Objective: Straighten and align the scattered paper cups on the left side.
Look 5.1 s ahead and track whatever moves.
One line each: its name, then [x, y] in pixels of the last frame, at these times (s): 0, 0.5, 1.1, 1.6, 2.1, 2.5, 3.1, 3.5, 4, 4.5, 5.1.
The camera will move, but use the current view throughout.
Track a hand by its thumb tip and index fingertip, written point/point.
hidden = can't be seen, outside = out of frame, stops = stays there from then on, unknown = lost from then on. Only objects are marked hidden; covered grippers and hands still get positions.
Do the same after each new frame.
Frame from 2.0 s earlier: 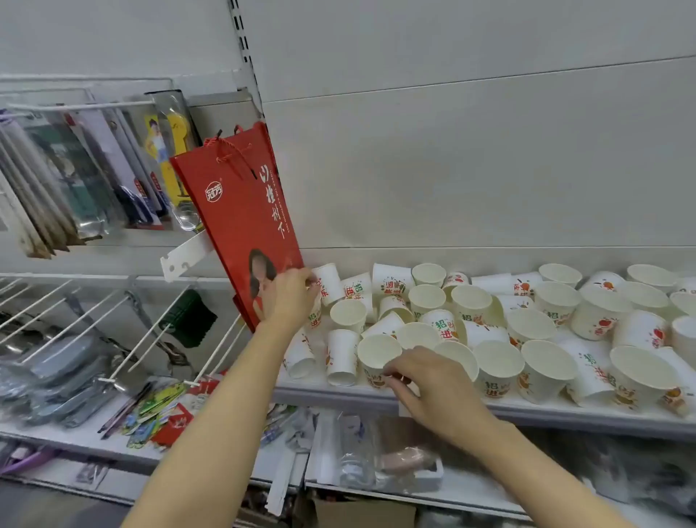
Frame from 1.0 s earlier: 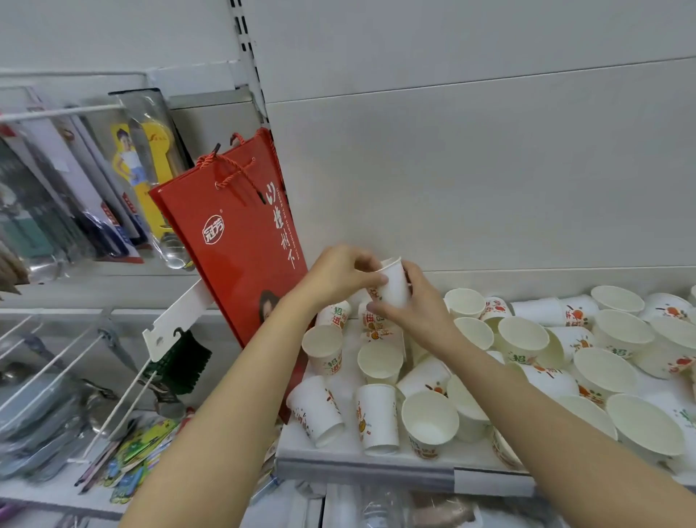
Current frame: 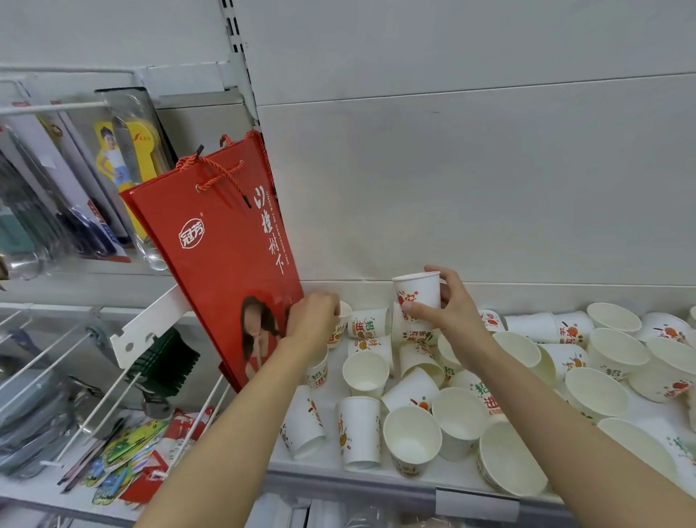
white printed paper cup: [419, 297] [429, 293] [427, 300] [380, 301] [400, 283] [422, 297] [400, 325] [330, 347] [300, 375] [304, 386] [313, 391]
white printed paper cup: [338, 321] [321, 314] stops
white printed paper cup: [371, 349] [371, 349] [371, 349] [371, 349] [375, 341] [383, 341] [378, 337] stops
white printed paper cup: [316, 369] [316, 369] [316, 369] [316, 371] hidden hidden hidden [313, 343] stops
white printed paper cup: [302, 422] [302, 422] [302, 422] [302, 422] [302, 422] [302, 422] [302, 422] [298, 427] [274, 439] [274, 434] [292, 451]
white printed paper cup: [365, 376] [365, 376] [365, 376] [365, 376] [365, 376] [365, 376] [365, 376] hidden hidden hidden [355, 396]
left hand: [332, 312]/[332, 312] [372, 315]/[393, 304] [369, 321]/[367, 319] [325, 359]/[318, 354] [369, 337]/[386, 332] [369, 342]/[376, 342] [332, 342]/[341, 333] [307, 392]/[303, 370] [289, 436]/[286, 429] [297, 433]/[287, 429] [357, 384]/[357, 368]
right hand: [403, 305]/[425, 267] [412, 303]/[436, 265] [412, 309]/[436, 270] [367, 308]/[390, 271] [386, 292]/[410, 252] [408, 309]/[430, 266] [384, 333]/[406, 285] [320, 358]/[337, 306] [300, 387]/[309, 331] [306, 395]/[318, 343] [392, 375]/[377, 373]

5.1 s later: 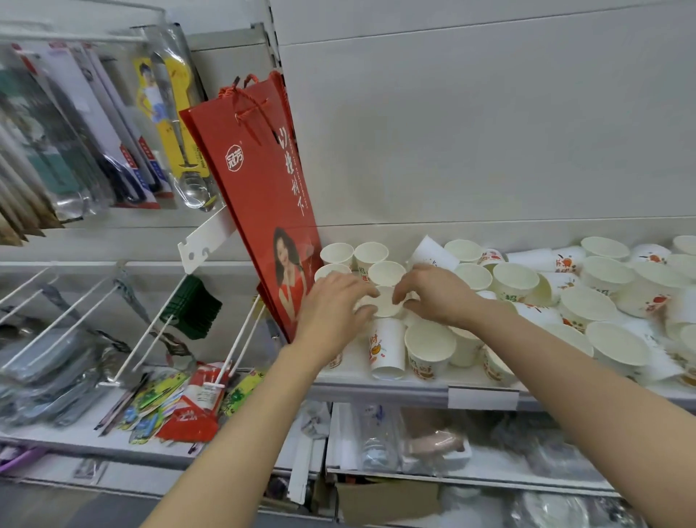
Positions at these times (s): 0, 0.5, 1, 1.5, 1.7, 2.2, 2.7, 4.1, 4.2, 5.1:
white printed paper cup: [387, 347] [391, 349] [391, 348] [392, 349] [390, 356] [376, 337] stops
white printed paper cup: [433, 257] [429, 259] [439, 264] [441, 258] [444, 258] [452, 255] [494, 246] [495, 223] [492, 223] [503, 234]
white printed paper cup: [430, 292] [430, 292] [430, 292] [430, 292] [430, 292] [430, 292] [430, 292] [430, 292] [430, 292] [442, 283]
left hand: [377, 305]/[376, 293] [397, 344]/[393, 304] [403, 355]/[392, 311] [405, 331]/[390, 311] [398, 336]/[389, 326] [439, 372]/[430, 335] [422, 270]/[423, 263] [434, 251]/[435, 250] [434, 254]/[431, 256] [434, 254]/[432, 259]
right hand: [406, 300]/[392, 300] [429, 268]/[421, 241] [433, 262]/[434, 251] [434, 256]/[438, 253] [438, 257]/[441, 254] [451, 259]/[453, 254] [494, 250]/[495, 244] [496, 230]/[498, 223] [494, 229]/[496, 223] [503, 239]/[503, 235]

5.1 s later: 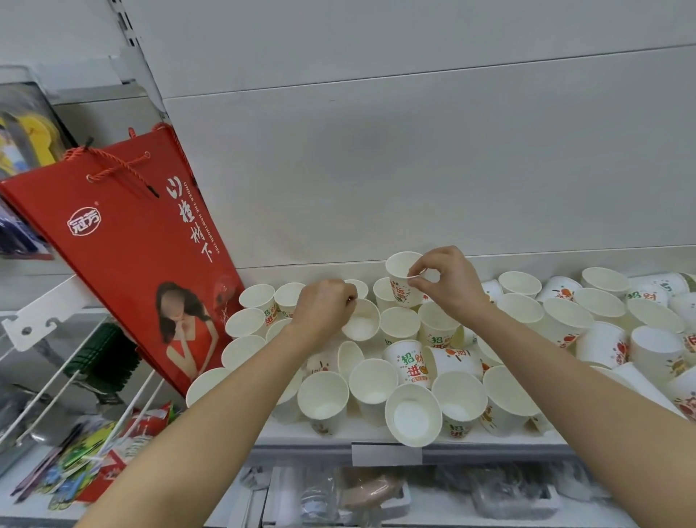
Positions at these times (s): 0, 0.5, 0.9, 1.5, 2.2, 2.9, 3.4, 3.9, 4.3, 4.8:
white printed paper cup: [406, 277] [396, 282] [391, 287] [383, 301] [395, 291] [315, 273] stops
white printed paper cup: [413, 415] [413, 415] [413, 415] [413, 415] [419, 420] [375, 383] [368, 325] [474, 264] [545, 254] [573, 238]
white printed paper cup: [335, 359] [337, 353] [322, 353] [349, 351] [335, 353] stops
left hand: [348, 295]/[348, 300] [341, 342]/[364, 345] [338, 348]/[345, 345] [321, 351]/[328, 352] [413, 438]/[404, 440] [368, 405]/[363, 406] [368, 352]/[363, 349] [439, 255]/[440, 244] [423, 301]/[426, 291] [441, 266]/[447, 264]
right hand: [410, 280]/[409, 275] [400, 283]/[400, 277] [396, 287]/[396, 281] [387, 300]/[386, 294] [397, 292]/[395, 285] [314, 268]/[312, 264] [370, 266]/[364, 263] [459, 284]/[477, 239] [500, 281]/[519, 240] [510, 275]/[528, 233]

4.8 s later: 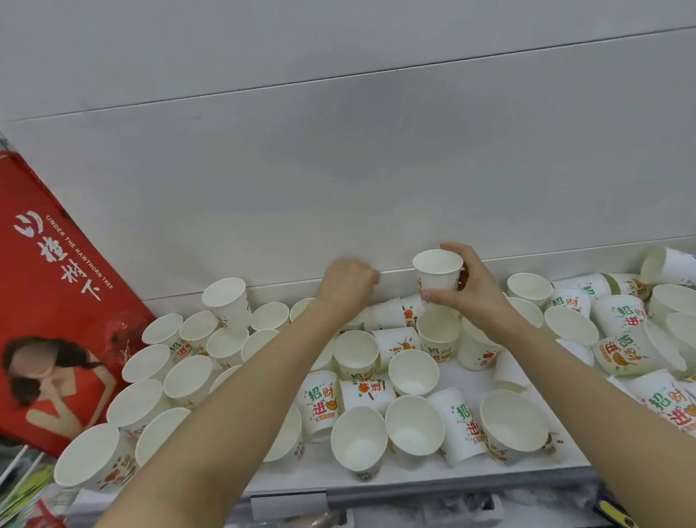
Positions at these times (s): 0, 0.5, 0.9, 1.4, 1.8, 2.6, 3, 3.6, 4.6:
white printed paper cup: [438, 273] [444, 278] [417, 280] [398, 323] stops
white printed paper cup: [319, 404] [319, 404] [319, 404] [319, 404] [319, 404] [297, 391] [296, 402] [288, 393] [288, 393]
white printed paper cup: [414, 430] [414, 430] [414, 430] [414, 430] [414, 430] [414, 430] [414, 430] [420, 428] [450, 409]
left hand: [362, 283]/[371, 280] [381, 305]/[392, 293] [317, 331]/[326, 318] [278, 357]/[282, 350] [311, 383]/[292, 355] [294, 385]/[293, 382] [308, 386]/[301, 377] [375, 482]/[362, 474] [346, 372]/[324, 387]
right hand: [422, 294]/[440, 246] [428, 297]/[446, 248] [403, 299]/[421, 255] [393, 294]/[422, 247] [315, 370]/[304, 365] [311, 353]/[306, 353] [320, 343]/[309, 338] [424, 460]/[418, 447] [447, 432]/[436, 404]

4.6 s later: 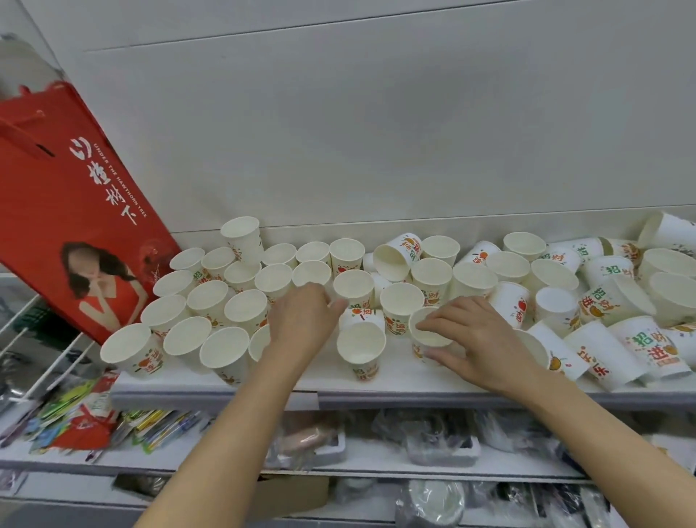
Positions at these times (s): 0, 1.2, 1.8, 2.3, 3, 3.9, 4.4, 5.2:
white printed paper cup: [242, 238] [242, 238] [253, 228] [301, 243] [393, 344] [354, 353] [359, 355] [359, 355]
white printed paper cup: [397, 256] [397, 256] [397, 256] [397, 256] [401, 263] [399, 263] [421, 226] [443, 253]
white printed paper cup: [360, 319] [347, 302] [358, 305] [359, 308] [351, 305] stops
white printed paper cup: [361, 349] [341, 341] [334, 339] [334, 339] hidden hidden hidden hidden
white printed paper cup: hidden hidden hidden hidden hidden [482, 293] [482, 293] [479, 271]
left hand: [345, 294]/[325, 307] [331, 292]/[337, 286] [241, 235]/[242, 236] [284, 253]/[279, 252] [369, 364]/[364, 355] [367, 378]/[365, 344] [367, 261]/[368, 264] [404, 261]/[387, 255]
right hand: [425, 345]/[420, 325] [339, 352]/[340, 352] [336, 350]/[330, 348] [380, 324]/[369, 315] [420, 275]/[414, 266] [432, 270]/[423, 265] [436, 225]/[438, 225] [500, 275]/[500, 273]

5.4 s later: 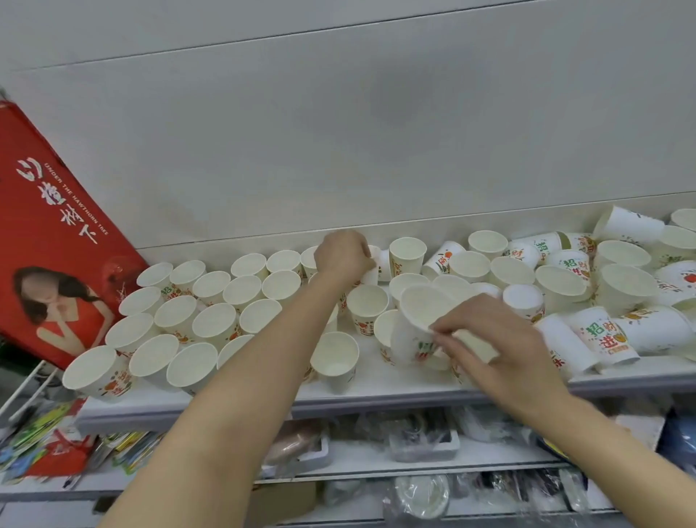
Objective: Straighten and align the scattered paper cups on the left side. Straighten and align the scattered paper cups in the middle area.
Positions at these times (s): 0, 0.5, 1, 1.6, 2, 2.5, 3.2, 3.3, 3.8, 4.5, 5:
white printed paper cup: [438, 334] [438, 334] [438, 334] [438, 334] [445, 349] [435, 344] [427, 338] stops
white printed paper cup: [421, 323] [382, 361] stops
left hand: [366, 262]/[364, 259] [368, 284]/[368, 279] [385, 373]/[377, 346] [464, 320]/[468, 297] [462, 342]/[476, 308] [448, 335]/[449, 324] [425, 327]/[417, 313] [396, 294]/[393, 283] [375, 240]/[382, 237] [416, 253]/[419, 250] [369, 242]/[375, 242]
right hand: [438, 330]/[438, 328] [386, 369]/[386, 367] [405, 363]/[404, 344] [489, 360]/[487, 358] [496, 364]/[495, 362] [500, 360]/[496, 356] [488, 360]/[480, 342] [487, 341]/[480, 324] [427, 240]/[413, 233] [449, 242]/[446, 236] [433, 234]/[432, 237]

